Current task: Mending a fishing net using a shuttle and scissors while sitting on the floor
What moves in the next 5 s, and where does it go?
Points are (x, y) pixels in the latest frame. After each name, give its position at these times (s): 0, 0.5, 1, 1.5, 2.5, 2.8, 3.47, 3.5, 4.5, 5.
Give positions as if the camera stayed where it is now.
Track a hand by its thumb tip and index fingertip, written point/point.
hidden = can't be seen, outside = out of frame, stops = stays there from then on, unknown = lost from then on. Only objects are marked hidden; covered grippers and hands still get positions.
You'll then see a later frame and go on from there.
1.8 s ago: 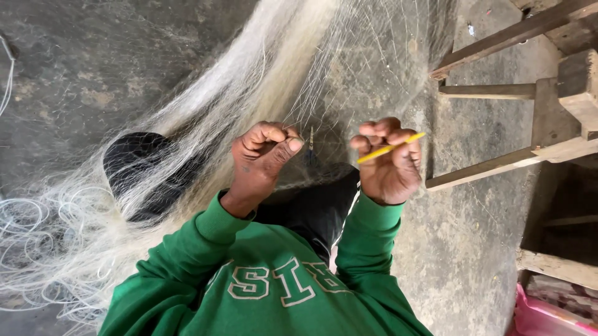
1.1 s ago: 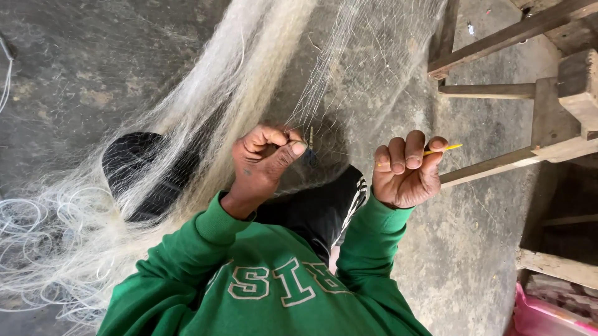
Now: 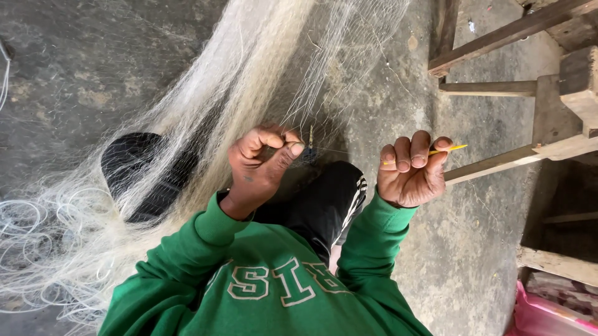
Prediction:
yellow netting shuttle: (426, 154) (419, 153) (332, 143) (326, 158) (372, 167) (394, 268) (330, 156) (330, 156) (324, 152) (323, 157)
left hand: (302, 149)/(283, 151) (303, 145)/(284, 153) (310, 152)/(286, 157) (309, 150)/(291, 148) (302, 149)/(281, 146) (302, 149)/(281, 150) (313, 164)/(290, 161) (314, 164)/(290, 161) (294, 144)/(273, 141) (303, 149)/(280, 146)
right hand: (443, 156)/(444, 145) (432, 157)/(427, 146) (314, 141)/(318, 137) (326, 167)/(322, 152) (389, 174)/(366, 162) (416, 282)/(381, 277) (323, 153)/(324, 153) (323, 155)/(324, 154) (322, 150)/(318, 147) (322, 156)/(318, 145)

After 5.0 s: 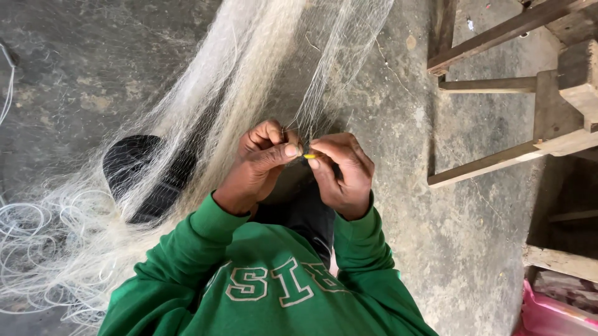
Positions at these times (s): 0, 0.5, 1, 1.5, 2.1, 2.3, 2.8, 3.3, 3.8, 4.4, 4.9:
yellow netting shuttle: (316, 156) (362, 295) (283, 232) (323, 163) (312, 158) (306, 157) (372, 181) (505, 50) (346, 142) (326, 163) (338, 165)
left hand: (298, 149)/(276, 146) (296, 147)/(272, 146) (297, 149)/(278, 152) (295, 150)/(273, 156) (293, 147)/(274, 155) (297, 146)/(278, 150) (303, 133)/(285, 143) (307, 147)/(286, 152) (287, 136)/(285, 141) (248, 126)/(261, 127) (243, 137)/(264, 134)
right hand: (315, 155)/(311, 144) (351, 302)/(346, 306) (280, 236)/(264, 233) (322, 162)/(318, 159) (310, 153)/(312, 160) (301, 163)/(305, 150) (382, 189)/(383, 189) (544, 40)/(547, 34) (346, 134)/(341, 137) (321, 166)/(321, 163) (332, 170)/(333, 168)

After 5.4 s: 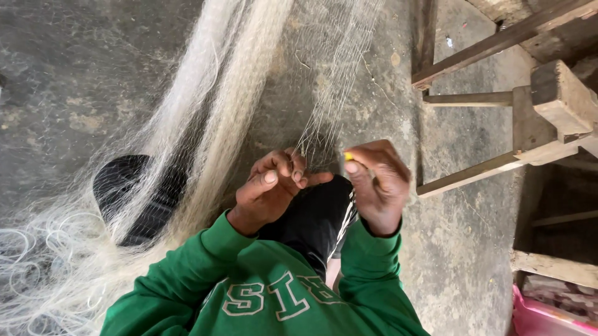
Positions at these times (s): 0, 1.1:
yellow netting shuttle: (351, 158) (393, 206)
left hand: (273, 177)/(286, 177) (277, 161)/(286, 166)
right hand: (347, 164)/(347, 155) (404, 239)/(399, 223)

